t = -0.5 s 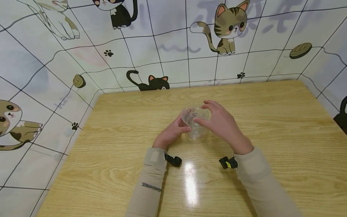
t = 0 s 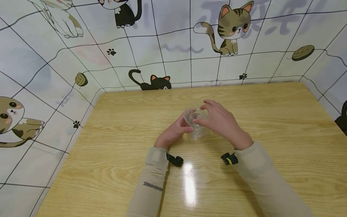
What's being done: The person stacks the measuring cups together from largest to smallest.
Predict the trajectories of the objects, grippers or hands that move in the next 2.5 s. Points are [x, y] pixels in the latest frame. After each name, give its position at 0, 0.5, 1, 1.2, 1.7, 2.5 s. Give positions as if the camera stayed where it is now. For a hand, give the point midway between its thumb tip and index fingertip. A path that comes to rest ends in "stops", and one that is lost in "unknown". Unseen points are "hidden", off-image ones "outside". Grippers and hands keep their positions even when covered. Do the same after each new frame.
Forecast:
right hand: [200, 116] [199, 117] [199, 119] [199, 120] stops

